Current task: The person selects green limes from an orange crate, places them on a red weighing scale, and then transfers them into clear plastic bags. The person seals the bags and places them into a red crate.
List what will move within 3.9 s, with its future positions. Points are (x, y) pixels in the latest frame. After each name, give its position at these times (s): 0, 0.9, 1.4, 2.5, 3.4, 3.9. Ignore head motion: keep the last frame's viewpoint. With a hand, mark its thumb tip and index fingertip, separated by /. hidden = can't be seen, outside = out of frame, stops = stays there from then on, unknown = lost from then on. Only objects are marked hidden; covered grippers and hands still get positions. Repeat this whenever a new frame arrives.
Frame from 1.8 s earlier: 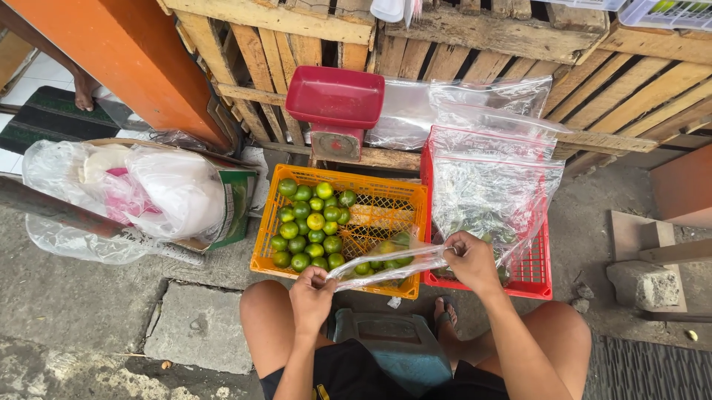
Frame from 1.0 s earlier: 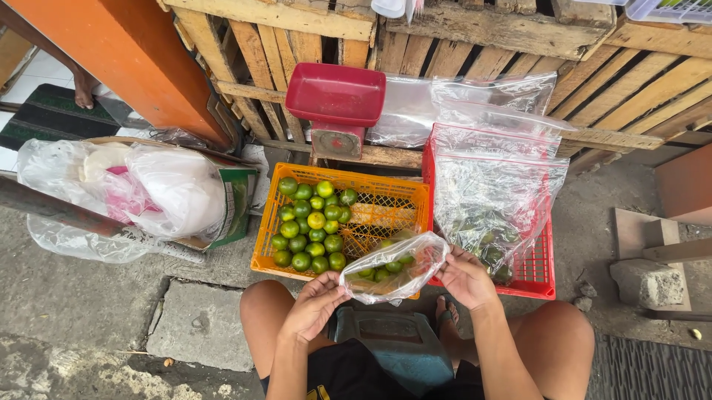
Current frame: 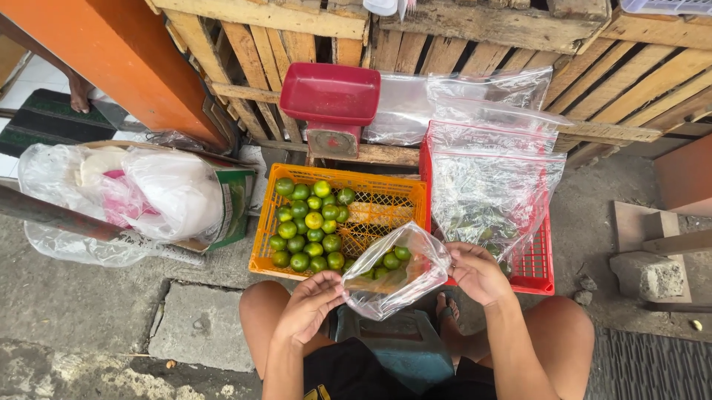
clear zip bag of limes: (392, 269) (384, 263) (385, 265) (391, 259) (392, 257) (387, 249)
left hand: (341, 289)/(341, 280) (327, 283)/(324, 283) (323, 283)/(322, 276) (315, 280)/(309, 281) (309, 278)/(319, 266) (311, 268)/(319, 260)
right hand: (453, 255)/(445, 246) (441, 264)/(435, 269) (449, 288)/(447, 285) (476, 256)/(482, 264) (479, 253)/(472, 244) (472, 192)/(467, 183)

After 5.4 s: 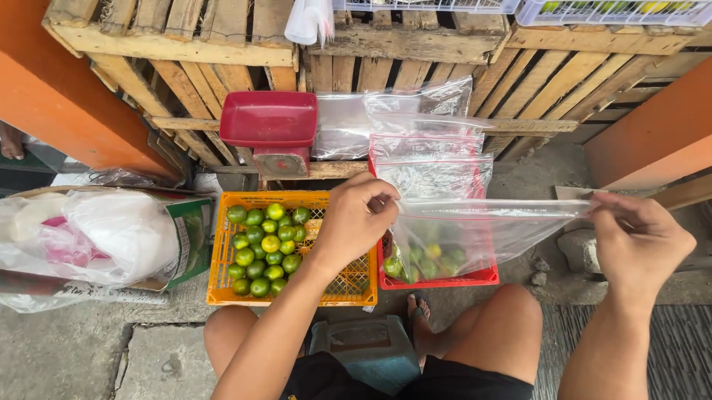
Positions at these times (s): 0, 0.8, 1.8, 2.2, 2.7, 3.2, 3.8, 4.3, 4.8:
clear zip bag of limes: (445, 239) (462, 255) (445, 295) stops
clear zip bag of limes: (434, 183) (434, 183) (446, 182) (440, 184) (445, 186) (438, 186) (430, 190) (424, 201) (427, 196)
left hand: (389, 205)/(399, 205) (392, 252)/(396, 257) (391, 180)/(390, 183) (382, 187)/(386, 188) (380, 170)/(389, 171) (368, 200)/(368, 181) (424, 236)/(418, 216) (415, 253)/(416, 242) (398, 262)/(414, 248)
right hand: (606, 212)/(601, 192) (575, 243)/(571, 226) (505, 186)/(502, 192) (509, 195)/(506, 182) (495, 193)/(497, 192) (514, 219)/(518, 202) (447, 221)/(449, 191) (444, 237)/(442, 217) (484, 248)/(462, 228)

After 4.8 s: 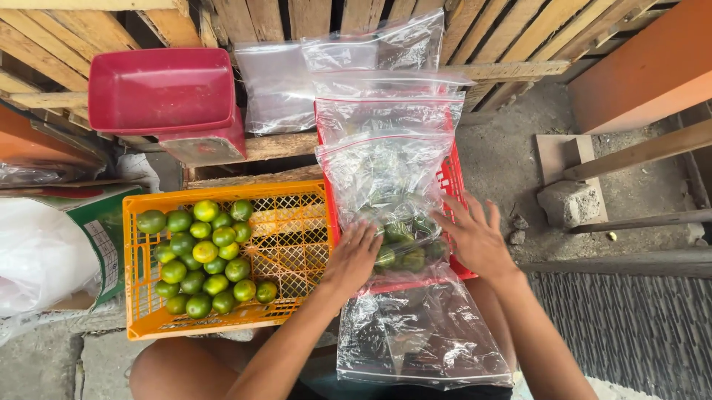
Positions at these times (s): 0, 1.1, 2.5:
clear zip bag of limes: (409, 311) (414, 246) (391, 200)
left hand: (362, 259)/(380, 239) (369, 296)/(382, 261) (389, 167)/(369, 143)
right hand: (461, 236)/(435, 214) (446, 204)/(445, 200) (392, 166)/(401, 138)

